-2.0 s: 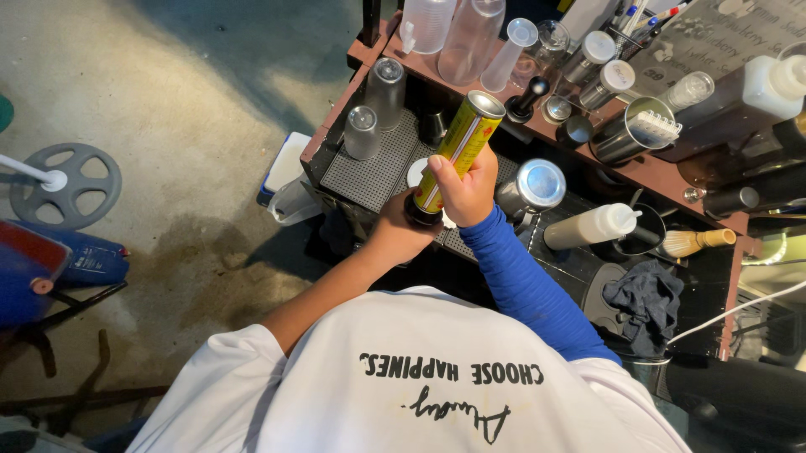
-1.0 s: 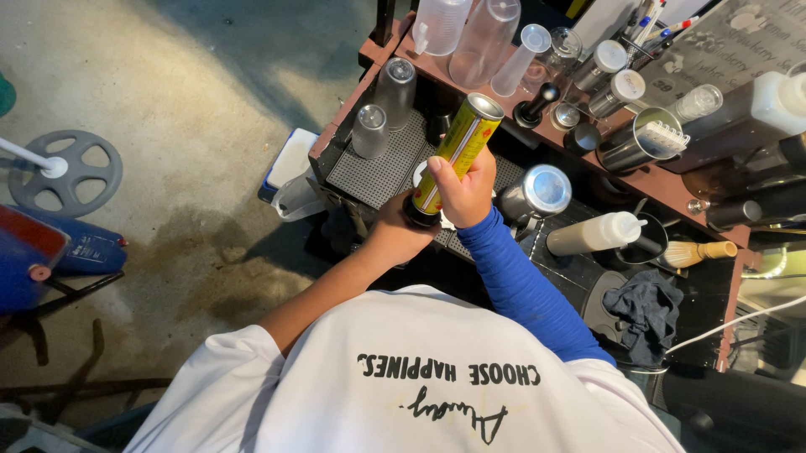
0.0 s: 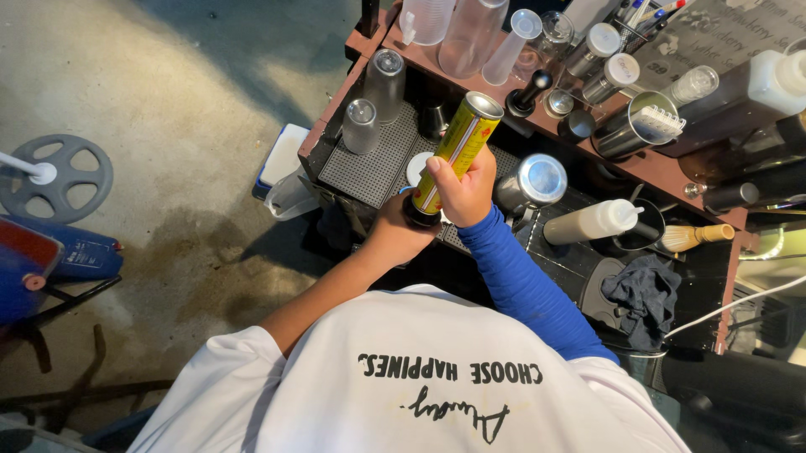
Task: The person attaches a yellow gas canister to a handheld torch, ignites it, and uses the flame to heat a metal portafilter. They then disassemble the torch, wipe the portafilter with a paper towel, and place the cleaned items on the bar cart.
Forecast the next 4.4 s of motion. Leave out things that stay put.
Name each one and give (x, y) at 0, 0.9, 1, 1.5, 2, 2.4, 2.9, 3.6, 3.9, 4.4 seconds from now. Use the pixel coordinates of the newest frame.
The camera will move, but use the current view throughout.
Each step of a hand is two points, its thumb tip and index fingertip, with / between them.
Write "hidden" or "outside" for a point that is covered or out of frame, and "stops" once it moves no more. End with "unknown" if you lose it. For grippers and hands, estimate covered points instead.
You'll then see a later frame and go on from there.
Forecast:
yellow gas canister: (455, 154) (549, 220) (555, 229) (579, 262) (584, 265) (585, 263) (584, 262) (577, 256) (648, 228) (550, 266)
black handheld torch: (418, 215) (473, 233) (478, 239) (492, 254) (495, 255) (496, 255) (495, 254) (492, 251) (481, 223) (427, 128)
left hand: (439, 225)/(431, 205) (491, 252)/(493, 226) (494, 258)/(496, 231) (507, 275)/(515, 246) (511, 276)/(518, 248) (511, 276)/(519, 247) (511, 275)/(517, 248) (509, 269)/(512, 244) (482, 241)/(478, 213) (446, 122)/(438, 123)
right hand: (434, 160)/(442, 156) (516, 218)/(545, 195) (523, 224)/(551, 203) (545, 250)/(573, 234) (551, 251)/(579, 236) (553, 251)/(580, 236) (552, 250)/(578, 235) (550, 244)/(578, 230) (649, 224)/(630, 206) (557, 264)/(539, 252)

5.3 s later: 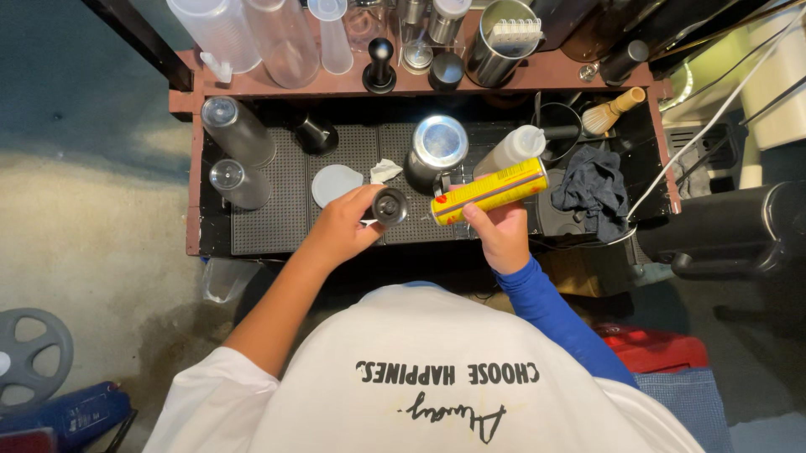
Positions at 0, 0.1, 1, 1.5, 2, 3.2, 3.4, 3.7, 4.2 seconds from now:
yellow gas canister: (489, 191) (484, 189) (492, 184) (503, 178) (494, 164) (490, 170) stops
black handheld torch: (387, 208) (395, 209) (419, 210) (435, 216) stops
left hand: (389, 222)/(389, 189) (396, 223)/(398, 190) (418, 224)/(417, 199) (447, 224)/(436, 211) (454, 225)/(447, 214) stops
right hand: (466, 210)/(475, 181) (459, 210)/(472, 179) (464, 201)/(479, 166) (507, 163)/(499, 157) (485, 152)/(483, 150) (477, 163)/(474, 157) stops

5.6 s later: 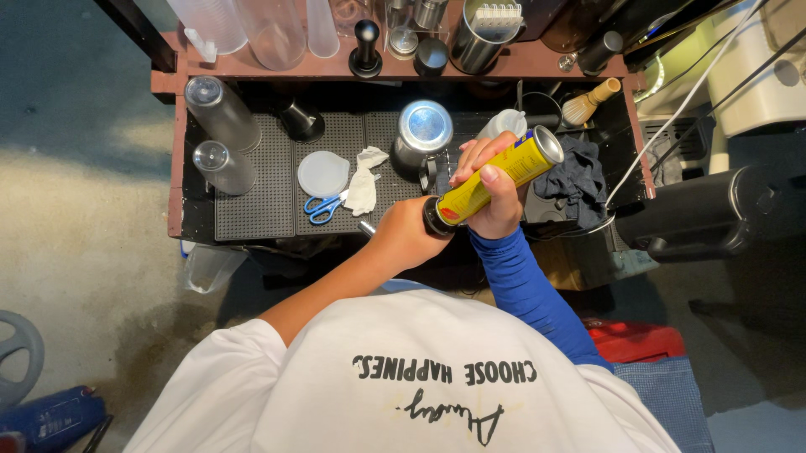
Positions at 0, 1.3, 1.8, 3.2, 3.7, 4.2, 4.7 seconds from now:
yellow gas canister: (499, 176) (497, 174) (497, 173) (485, 222) (449, 236) (407, 204) (389, 194)
black handheld torch: (433, 219) (430, 217) (430, 215) (383, 185) (317, 179) (313, 214) (345, 215)
left hand: (455, 229)/(447, 216) (451, 227)/(443, 214) (450, 226)/(442, 213) (389, 193)/(391, 165) (309, 153)/(313, 153) (286, 189)/(315, 192) (352, 216)/(352, 199)
right hand: (486, 171)/(480, 162) (486, 170)/(481, 160) (484, 170)/(479, 160) (519, 194)/(478, 213) (438, 234)/(439, 227) (419, 210)/(420, 195) (389, 196)/(387, 172)

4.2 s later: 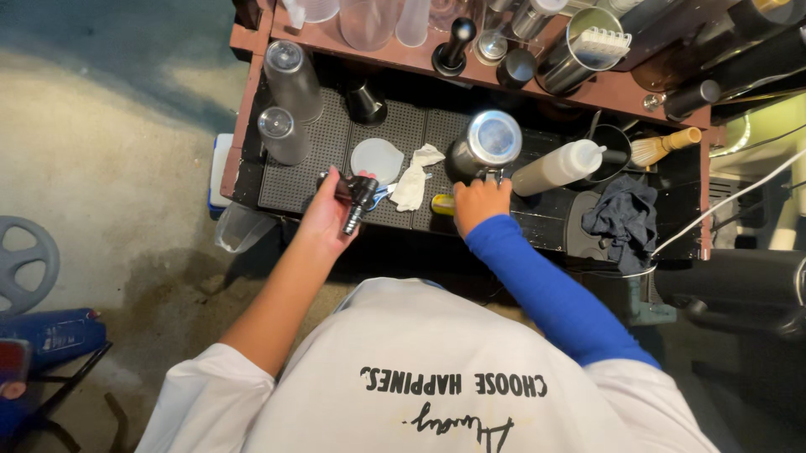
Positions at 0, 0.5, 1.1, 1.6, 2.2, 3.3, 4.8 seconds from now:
yellow gas canister: (448, 204) (440, 193) (466, 190) stops
black handheld torch: (353, 196) (392, 206) (428, 218) (429, 225) (414, 230) (421, 242) (438, 229)
left hand: (331, 168)/(358, 175) (399, 208)/(401, 191) (437, 230)/(435, 211) (430, 234)/(430, 217) (427, 245)/(418, 221) (431, 255)/(425, 227) (449, 251)/(458, 245)
right hand: (459, 211)/(463, 196) (439, 195)/(442, 170) (442, 233)/(445, 219) (434, 234)/(443, 222) (440, 239)/(439, 224) (430, 248)/(458, 222) (437, 214)/(418, 210)

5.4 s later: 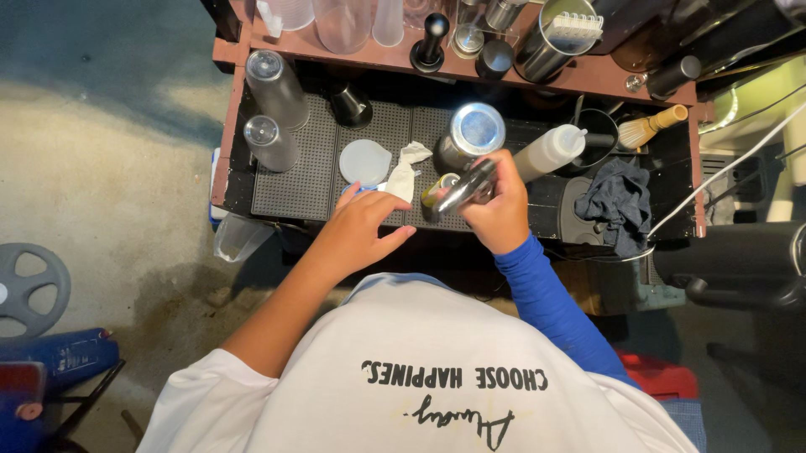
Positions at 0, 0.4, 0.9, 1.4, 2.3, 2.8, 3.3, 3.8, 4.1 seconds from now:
black handheld torch: (469, 189) (521, 165) (534, 183) (535, 185) (531, 186) (529, 182) (507, 169) (486, 175) (485, 172)
left hand: (409, 234)/(405, 211) (403, 238)/(400, 220) (402, 240)/(399, 222) (401, 240)/(398, 222) (400, 241)/(397, 224) (404, 239)/(400, 224) (464, 208)/(458, 196) (478, 204)/(476, 181) (478, 202)/(472, 173)
right hand: (443, 197)/(472, 166) (565, 160)/(526, 153) (591, 147)/(546, 165) (587, 148)/(549, 166) (588, 152)/(542, 170) (587, 151)/(537, 165) (541, 151)/(518, 149) (503, 162)/(471, 163) (493, 167)/(467, 166)

